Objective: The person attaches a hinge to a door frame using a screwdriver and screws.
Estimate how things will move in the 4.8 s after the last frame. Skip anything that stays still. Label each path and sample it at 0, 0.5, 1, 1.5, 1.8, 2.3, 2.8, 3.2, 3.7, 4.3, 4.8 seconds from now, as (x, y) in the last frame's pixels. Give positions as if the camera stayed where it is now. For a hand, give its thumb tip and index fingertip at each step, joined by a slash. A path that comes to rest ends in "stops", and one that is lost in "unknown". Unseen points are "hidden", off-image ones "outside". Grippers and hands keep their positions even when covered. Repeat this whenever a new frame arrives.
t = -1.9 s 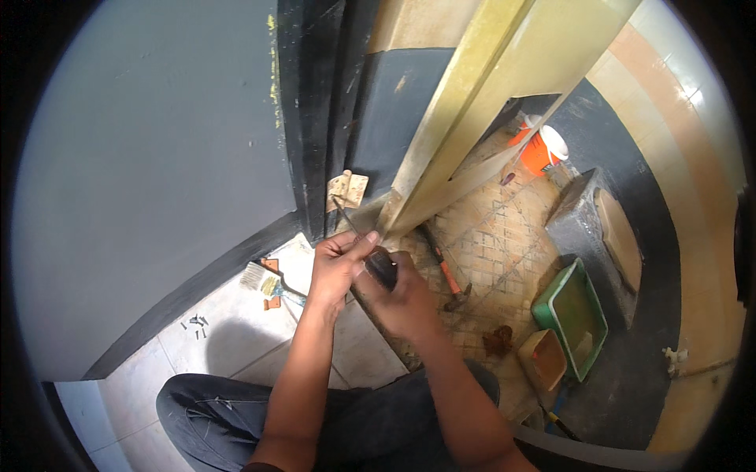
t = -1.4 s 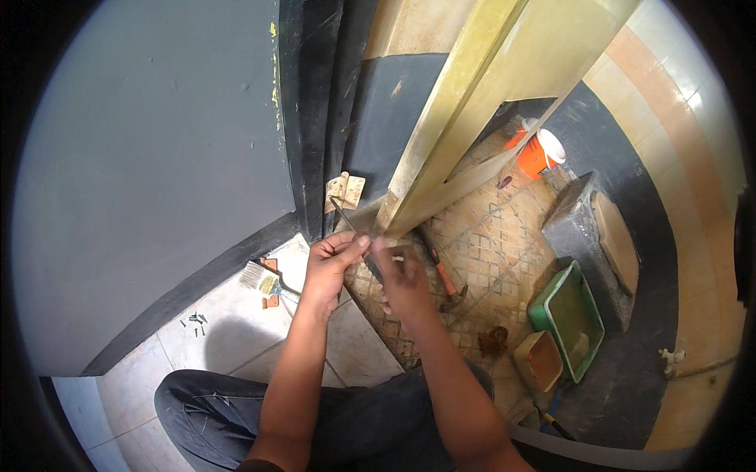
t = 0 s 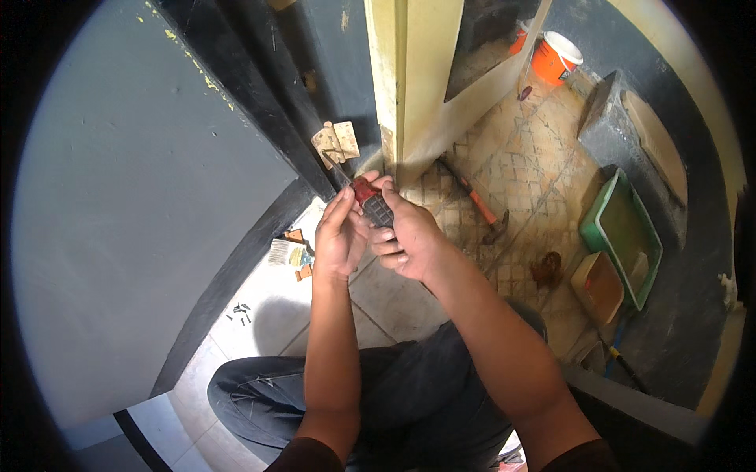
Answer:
screwdriver with red and black handle: (363, 190) (364, 186) (362, 197) (357, 189) (368, 188) (355, 187) (357, 187) (365, 187) (363, 179) (359, 189) (410, 218)
left hand: (342, 179)/(374, 178) (349, 178)/(370, 178) (360, 177)/(379, 186) (320, 173)/(363, 183) (354, 178)/(373, 183) (340, 171)/(369, 173) (319, 182)/(351, 172) (355, 175)/(370, 173) (350, 174)/(370, 169) (353, 164)/(364, 179) (302, 282)/(283, 273)
right hand: (385, 179)/(362, 219) (384, 179)/(372, 211) (362, 198)/(363, 216) (353, 201)/(358, 204) (381, 177)/(375, 194) (365, 181)/(358, 199) (343, 193)/(360, 187) (355, 192)/(374, 195) (371, 164)/(362, 195) (362, 178)/(362, 197) (405, 220)/(434, 213)

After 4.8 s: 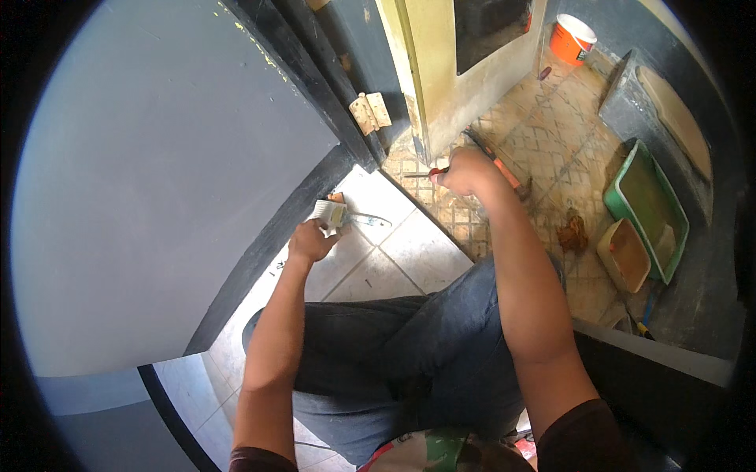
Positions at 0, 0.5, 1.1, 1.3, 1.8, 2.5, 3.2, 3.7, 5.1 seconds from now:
screwdriver with red and black handle: (435, 176) (433, 183) (423, 180) (399, 176) (348, 177) (334, 187) (323, 201) (415, 161) (397, 154)
small metal screw: hidden hidden hidden hidden (289, 175) (271, 176) (268, 177) (377, 130) (370, 127)
left hand: (341, 240)/(323, 234) (352, 261)/(352, 247) (366, 274)/(366, 269) (342, 219)/(343, 217) (283, 181)/(290, 172) (269, 177)/(276, 171) (265, 181)/(274, 175) (377, 134)/(386, 130) (379, 135)/(384, 131)
right hand: (430, 176)/(457, 172) (432, 188)/(453, 178) (424, 185)/(442, 169) (403, 180)/(424, 170) (355, 192)/(365, 179) (342, 200)/(353, 190) (329, 216)/(345, 206) (410, 167)/(422, 166) (395, 140)/(398, 160)

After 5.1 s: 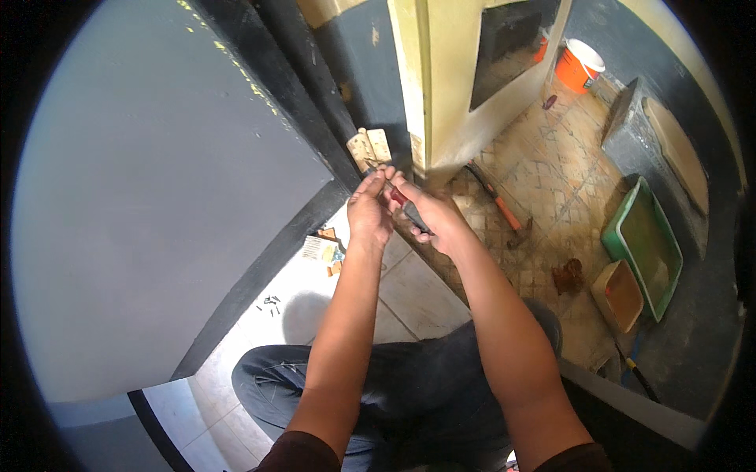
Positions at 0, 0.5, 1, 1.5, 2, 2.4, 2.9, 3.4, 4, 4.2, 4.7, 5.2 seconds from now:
screwdriver with red and black handle: (398, 196) (409, 194) (395, 200) (394, 208) (398, 208) (390, 211) (400, 203) (395, 200) (390, 202) stops
left hand: (379, 172)/(384, 167) (397, 177)/(403, 170) (388, 181)/(393, 178) (389, 183)/(394, 187) (401, 179)/(394, 199) (385, 194)/(389, 197) (393, 193)/(404, 196) (387, 188)/(401, 185) (379, 198)/(393, 189) (385, 196)/(397, 191) (385, 197)/(399, 187) (376, 187)/(392, 190)
right hand: (397, 183)/(399, 204) (419, 179)/(416, 200) (392, 206)/(399, 218) (387, 218)/(401, 204) (387, 217)/(410, 209) (399, 194)/(401, 215) (417, 193)/(402, 204) (399, 193)/(394, 220) (382, 205)/(398, 203) (399, 190)/(390, 195) (392, 201)/(389, 220) (385, 201)/(394, 202)

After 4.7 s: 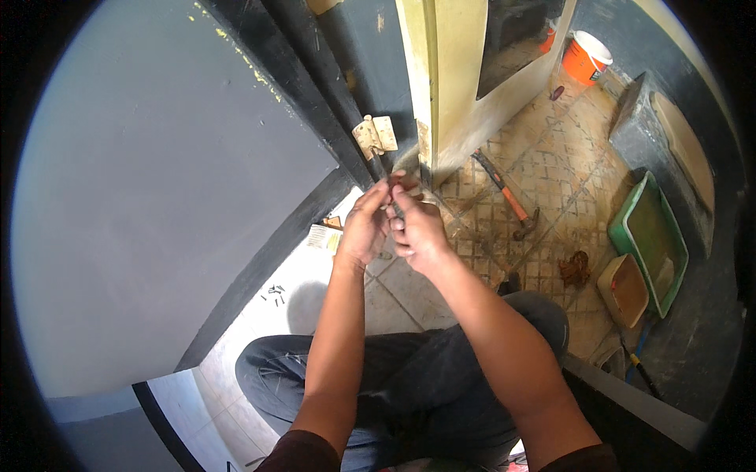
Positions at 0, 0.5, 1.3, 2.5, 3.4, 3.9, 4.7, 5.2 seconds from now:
left hand: (389, 184)/(403, 174) (379, 174)/(395, 177) (399, 176)/(406, 179) (402, 167)/(407, 182) (389, 170)/(402, 170) (382, 168)/(398, 165) (389, 176)/(399, 170) (384, 177)/(394, 166)
right hand: (396, 188)/(393, 208) (389, 188)/(398, 189) (419, 171)/(412, 198) (407, 183)/(420, 185) (395, 188)/(398, 205) (385, 183)/(393, 175) (397, 173)/(401, 184) (397, 181)/(392, 195)

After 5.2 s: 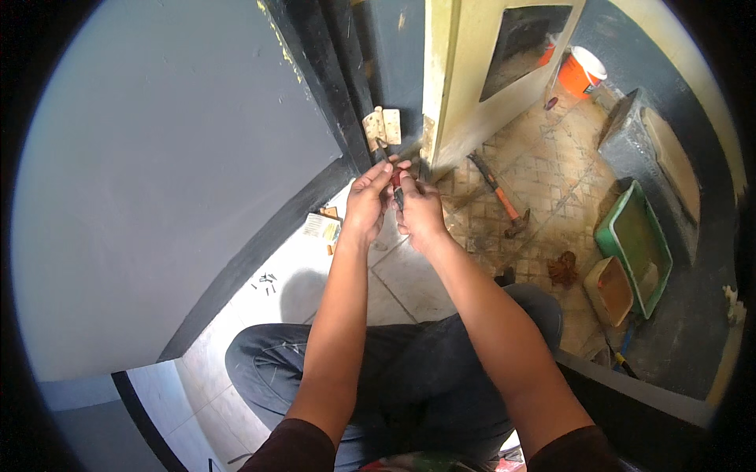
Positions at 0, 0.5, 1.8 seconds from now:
screwdriver with red and black handle: (396, 177) (406, 173) (438, 186)
left hand: (392, 166)/(401, 157) (380, 169)/(391, 157) (371, 274)/(353, 245)
right hand: (404, 172)/(397, 185) (397, 183)/(410, 179) (434, 194)/(447, 190)

